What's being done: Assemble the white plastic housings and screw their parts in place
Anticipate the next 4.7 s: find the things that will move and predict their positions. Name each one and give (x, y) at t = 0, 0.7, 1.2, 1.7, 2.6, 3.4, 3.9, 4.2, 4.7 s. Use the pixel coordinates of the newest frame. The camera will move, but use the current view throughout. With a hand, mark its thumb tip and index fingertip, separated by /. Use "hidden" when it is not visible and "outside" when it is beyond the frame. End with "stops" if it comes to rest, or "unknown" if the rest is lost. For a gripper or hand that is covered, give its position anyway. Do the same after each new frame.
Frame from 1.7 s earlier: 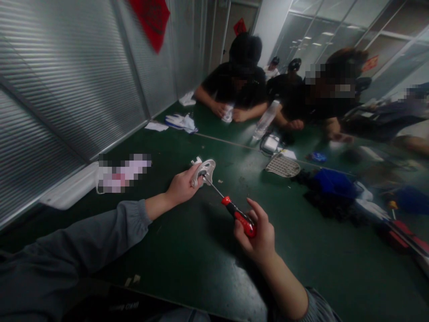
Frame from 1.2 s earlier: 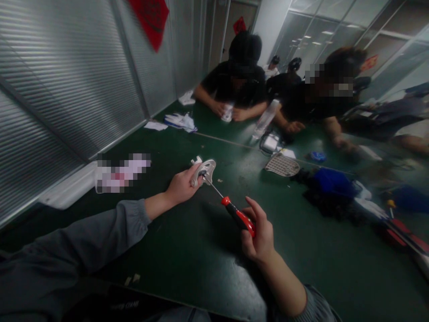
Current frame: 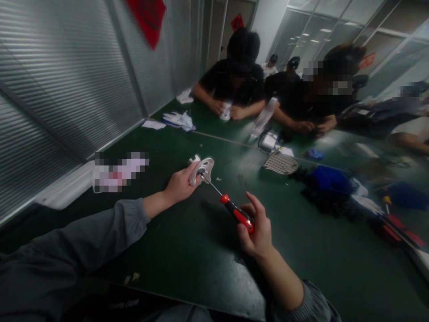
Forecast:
right hand: (237, 220)/(247, 194) (235, 220)/(242, 196) (233, 219)/(247, 193) (234, 219)/(243, 193) (233, 220)/(246, 195) (232, 219)/(241, 197) (236, 220)/(238, 200) stops

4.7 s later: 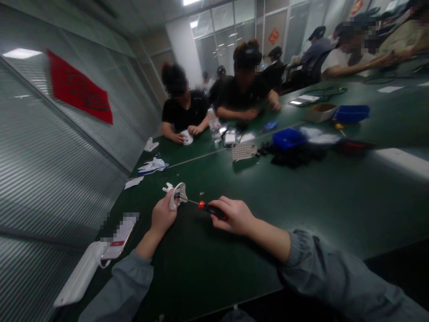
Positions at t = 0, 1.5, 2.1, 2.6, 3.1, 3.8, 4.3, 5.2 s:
red and black screwdriver: (207, 207) (211, 207) (210, 211) (210, 209) (211, 210) (210, 208) (218, 200) (215, 195)
white plastic housing with fitted joint: (177, 195) (144, 189) (144, 189) (141, 191) stops
left hand: (177, 201)/(174, 190) (152, 176)/(148, 182) (147, 185)/(143, 183) (133, 201)/(119, 197) (138, 224)/(122, 219) (162, 220)/(158, 203) (176, 230)/(184, 223) (139, 223)/(114, 217)
right hand: (214, 218)/(209, 205) (215, 213)/(212, 205) (214, 216)/(211, 209) (215, 215)/(212, 208) (215, 215)/(212, 208) (216, 217)/(212, 208) (222, 195)/(221, 189) (240, 158)/(241, 146)

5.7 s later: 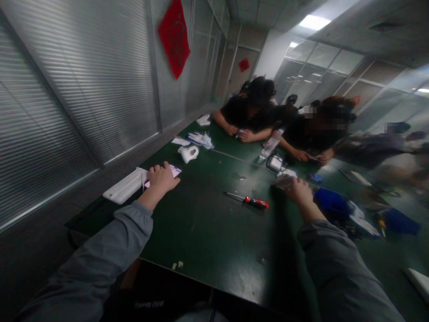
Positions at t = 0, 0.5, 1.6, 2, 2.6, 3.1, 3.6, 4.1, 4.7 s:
white plastic housing with ribbed underside: (284, 182) (287, 186) (233, 210) (242, 208) (227, 222) (227, 223) (221, 213) (225, 218) (225, 218)
small white plastic joint: (290, 173) (290, 173) (290, 173) (290, 173) (290, 173) (290, 173) (290, 173) (280, 178) (246, 175)
left hand: (178, 178)/(165, 163) (179, 176)/(171, 157) (217, 202)/(224, 189) (214, 193)/(219, 185) (220, 212)/(225, 209) (220, 217)/(228, 217) (221, 214)/(223, 205) (221, 223)/(230, 208) (220, 223)/(230, 207)
right hand: (286, 188)/(292, 179) (293, 185)/(293, 184) (244, 225)/(242, 222) (253, 224)/(252, 219) (236, 236)/(236, 232) (239, 239)/(237, 227) (291, 203)/(290, 202) (274, 182)/(279, 175) (248, 185)/(244, 180)

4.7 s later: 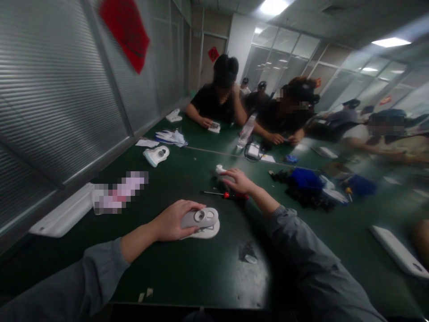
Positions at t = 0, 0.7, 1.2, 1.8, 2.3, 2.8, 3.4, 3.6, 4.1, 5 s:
red and black screwdriver: (229, 195) (229, 195) (229, 195) (229, 195) (229, 195) (248, 191) (261, 194) stops
small white plastic joint: (221, 170) (215, 179) stops
small round washer: hidden hidden hidden (230, 172) (227, 183) stops
left hand: (194, 230)/(203, 210) (195, 229)/(203, 210) (195, 229)/(204, 209) (196, 230)/(204, 210) (195, 230)/(204, 210) (196, 228)/(204, 210) (192, 221)/(198, 208) (186, 209)/(194, 206) (180, 200)/(188, 201) (149, 232)/(151, 216)
right hand: (224, 180)/(220, 175) (262, 173)/(262, 169) (249, 178)/(245, 176) (230, 172)/(229, 168) (229, 181)/(228, 178) (252, 199)/(251, 191) (263, 198)/(265, 194) (262, 197)/(264, 192) (242, 213)/(246, 204) (255, 242)/(252, 227)

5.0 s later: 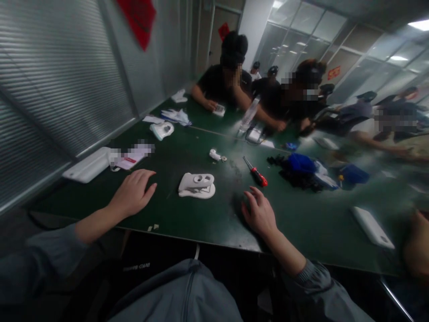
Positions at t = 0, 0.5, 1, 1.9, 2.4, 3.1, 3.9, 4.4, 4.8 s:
small white plastic joint: (215, 155) (215, 155) (215, 155) (215, 156) (226, 159) (234, 158) (200, 163) (198, 164) (196, 162)
left hand: (157, 185)/(158, 175) (178, 197)/(181, 182) (192, 153)/(196, 149) (191, 161)/(198, 162) (190, 161)/(196, 162) (193, 163)/(198, 165) (199, 177)/(208, 161) (198, 173)/(205, 165) (197, 173)/(202, 170)
right hand: (244, 204)/(243, 192) (228, 209)/(226, 198) (230, 170)/(231, 165) (218, 164)/(220, 157) (222, 170)/(222, 166) (229, 165)/(230, 159) (212, 180)/(208, 162) (205, 190)/(208, 163) (204, 191)/(204, 175)

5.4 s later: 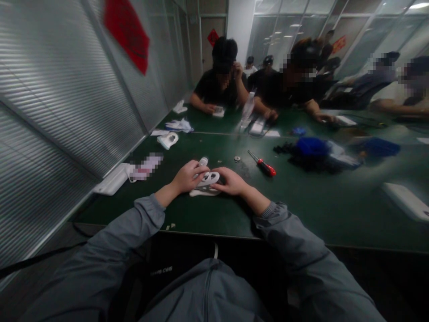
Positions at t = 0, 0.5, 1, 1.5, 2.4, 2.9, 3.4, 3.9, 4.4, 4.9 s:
small white plastic joint: (203, 164) (206, 164) (208, 166) (209, 166) stops
left hand: (204, 175)/(209, 171) (204, 174)/(211, 171) (202, 176)/(208, 179) (203, 176)/(207, 180) stops

